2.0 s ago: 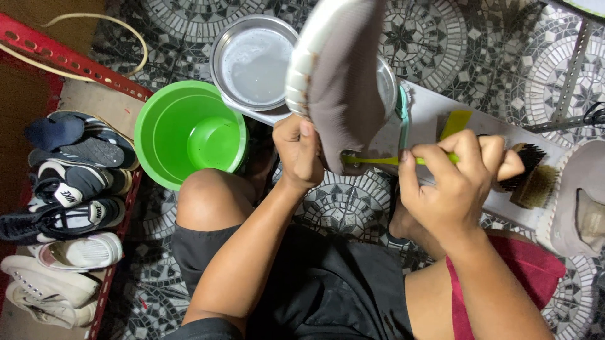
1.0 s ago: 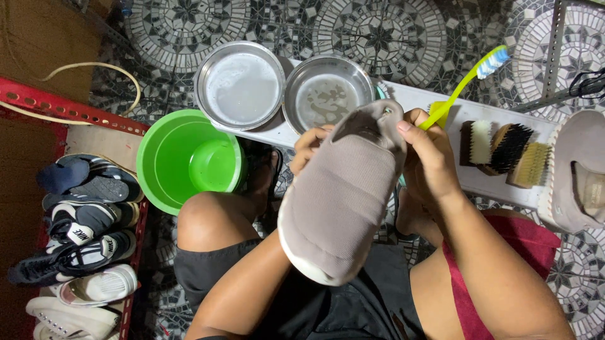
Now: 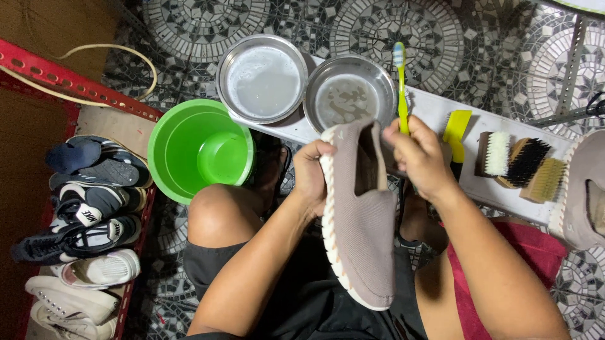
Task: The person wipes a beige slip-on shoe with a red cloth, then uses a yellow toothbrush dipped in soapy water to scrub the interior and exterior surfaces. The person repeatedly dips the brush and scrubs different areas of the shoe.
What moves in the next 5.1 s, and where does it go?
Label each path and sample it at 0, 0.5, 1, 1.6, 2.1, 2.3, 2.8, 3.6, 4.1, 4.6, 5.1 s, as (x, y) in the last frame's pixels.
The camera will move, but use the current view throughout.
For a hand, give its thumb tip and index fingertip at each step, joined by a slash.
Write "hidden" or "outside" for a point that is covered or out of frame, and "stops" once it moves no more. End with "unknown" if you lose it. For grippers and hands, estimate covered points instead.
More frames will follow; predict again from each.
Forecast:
beige slip-on shoe: (359, 212) (359, 235) (367, 237) (370, 236) (391, 235) (390, 242) (387, 245) (383, 239) (380, 232) stops
yellow toothbrush: (403, 99) (377, 115) (319, 94) (311, 95) (408, 105) (437, 114) (412, 141) (415, 137) (415, 142) stops
left hand: (340, 141)/(355, 144) (338, 148)/(355, 141) (365, 173)/(362, 148) (347, 143)/(363, 159) (336, 146)/(362, 151) (342, 139)/(378, 153) (360, 152)/(375, 161) (356, 145)/(375, 150) (335, 134)/(363, 146) (338, 137)/(366, 151) (336, 133)/(364, 142)
right hand: (390, 133)/(394, 138) (389, 122)/(387, 120) (345, 109)/(336, 99) (330, 102)/(320, 93) (428, 126)/(420, 107) (455, 111)/(445, 116) (432, 126)/(436, 127) (438, 121)/(440, 123) (432, 126)/(441, 127) (422, 127)/(433, 136) (430, 123)/(441, 135)

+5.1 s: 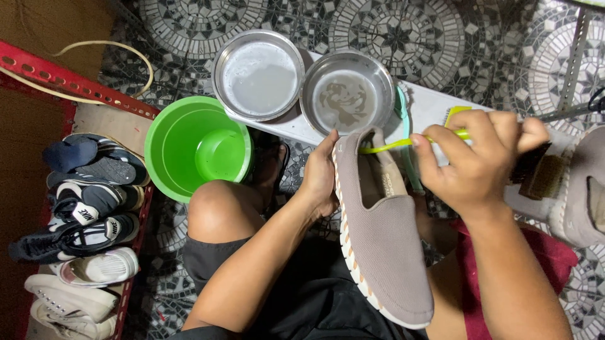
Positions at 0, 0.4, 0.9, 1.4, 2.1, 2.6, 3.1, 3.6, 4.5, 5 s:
beige slip-on shoe: (381, 227) (382, 226) (384, 217) (368, 195) (294, 154) (277, 156) (273, 157) (262, 172) (258, 174) (266, 180)
yellow toothbrush: (414, 141) (437, 129) (410, 138) (394, 147) (412, 115) (373, 113) (374, 106) (381, 105) (373, 93) (345, 97)
left hand: (335, 130)/(365, 139) (332, 129)/(360, 138) (329, 127)/(358, 135) (310, 122)/(333, 120) (224, 84)/(260, 74) (172, 86)/(226, 67) (168, 89)/(224, 67) (155, 94)/(221, 69) (148, 97)/(223, 65) (159, 92)/(230, 74)
right hand: (432, 120)/(443, 133) (449, 116)/(457, 128) (421, 122)/(436, 132) (412, 143)/(425, 152) (428, 122)/(429, 124) (387, 129)/(385, 121) (387, 123)/(385, 118) (394, 118)/(391, 112) (387, 116)/(389, 105) (363, 109)/(360, 96)

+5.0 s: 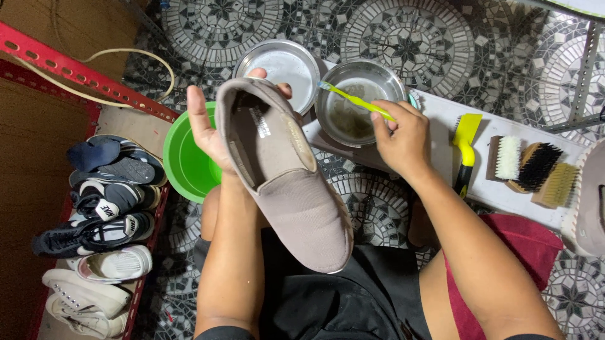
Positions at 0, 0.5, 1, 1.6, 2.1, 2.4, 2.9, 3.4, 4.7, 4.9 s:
beige slip-on shoe: (285, 177) (320, 176) (320, 177) (335, 184) (356, 185) (360, 187) (369, 202) (369, 210) (377, 199) (374, 197)
yellow toothbrush: (359, 102) (353, 101) (347, 101) (362, 98) (413, 106) (409, 123) (422, 131) (426, 130) (419, 146) (460, 131)
left hand: (192, 92)/(258, 76) (248, 80)/(296, 80) (262, 79)/(307, 84) (287, 93)/(320, 102) (315, 99)/(333, 111) (321, 102)/(339, 113) (347, 112)/(362, 124) (347, 118)/(354, 129) (339, 121)/(350, 121) (332, 120)/(347, 120)
right hand: (377, 114)/(374, 102) (337, 113)/(337, 110) (336, 99)/(332, 100) (391, 114)/(382, 110) (437, 128)/(431, 119) (449, 138)/(442, 127) (427, 127)/(454, 133) (436, 122)/(465, 126) (440, 131)/(458, 134) (467, 123)/(486, 125)

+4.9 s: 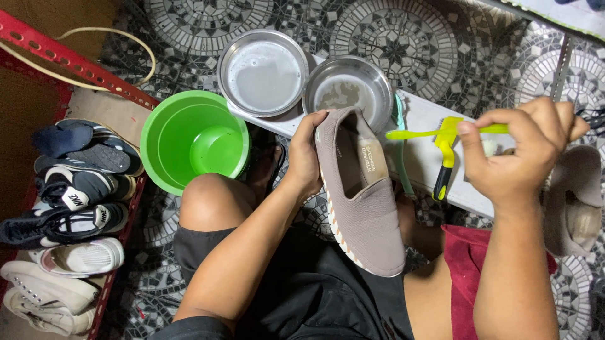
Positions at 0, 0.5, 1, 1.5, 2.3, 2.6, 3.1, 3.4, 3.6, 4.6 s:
beige slip-on shoe: (359, 194) (359, 192) (361, 176) (363, 178) (363, 179) (360, 179) (355, 184) (356, 188) (357, 188) (350, 179)
yellow toothbrush: (444, 132) (397, 146) (425, 131) (398, 139) (421, 128) (418, 126) (397, 136) (404, 139) (424, 129) (411, 141)
left hand: (321, 114)/(336, 116) (322, 116)/(332, 116) (306, 120)/(318, 104) (301, 118)/(316, 106) (298, 118)/(314, 105) (297, 116)/(312, 105) (305, 116)/(317, 109) (312, 115)/(326, 110) (308, 114)/(324, 108) (294, 118)/(312, 101)
right hand: (451, 125)/(469, 128) (415, 135)/(432, 139) (431, 128)/(451, 132) (420, 132)/(434, 136) (430, 121)/(442, 129) (426, 125)/(435, 130) (425, 124)/(436, 128) (429, 128)/(441, 131) (437, 122)/(448, 127) (427, 128)/(438, 131)

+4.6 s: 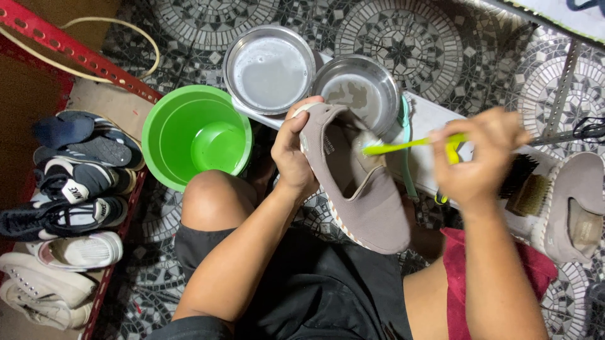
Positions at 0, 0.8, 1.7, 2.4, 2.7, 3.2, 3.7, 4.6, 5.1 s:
beige slip-on shoe: (354, 179) (335, 170) (265, 144) (254, 151) (279, 154) (294, 158) (283, 148) (320, 172) (323, 170)
yellow toothbrush: (416, 143) (404, 151) (382, 106) (385, 98) (356, 96) (342, 104) (338, 85) (389, 140) (383, 167)
left hand: (299, 117)/(318, 100) (287, 110)/(306, 89) (207, 54)/(246, 53) (195, 46)/(251, 54) (227, 50)/(277, 59) (259, 60)/(298, 64) (232, 54)/(263, 51) (310, 83)/(327, 95) (312, 88)/(326, 87)
right hand: (433, 130)/(444, 133) (423, 139)/(433, 145) (399, 120)/(394, 109) (409, 112)/(405, 100) (378, 112)/(372, 99) (331, 105)/(335, 105) (361, 95)/(349, 89) (403, 131)/(411, 139) (403, 157)/(410, 160)

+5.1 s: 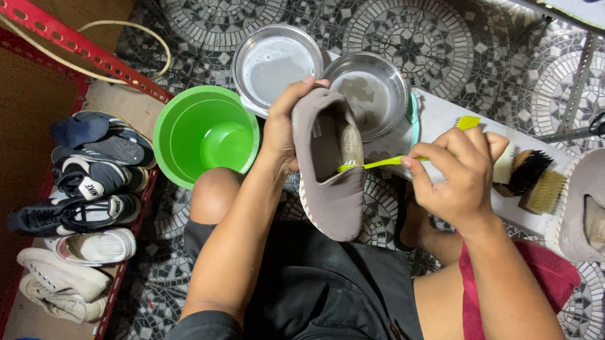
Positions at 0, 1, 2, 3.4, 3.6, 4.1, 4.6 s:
beige slip-on shoe: (329, 165) (355, 164) (354, 177) (248, 319) outside outside (251, 315)
yellow toothbrush: (389, 161) (406, 137) (402, 140) (404, 118) (390, 116) (387, 100) (352, 85)
left hand: (318, 84)/(332, 83) (311, 86)/(334, 88) (298, 92)/(323, 88) (167, 250)/(210, 218) (183, 287)/(220, 258) (184, 293)/(176, 244) (188, 257)/(194, 230)
right hand: (409, 152)/(417, 154) (428, 134)/(434, 142) (420, 138)/(427, 145) (421, 120)/(422, 120) (406, 126)/(401, 118) (403, 108)/(403, 100) (379, 96)/(368, 88)

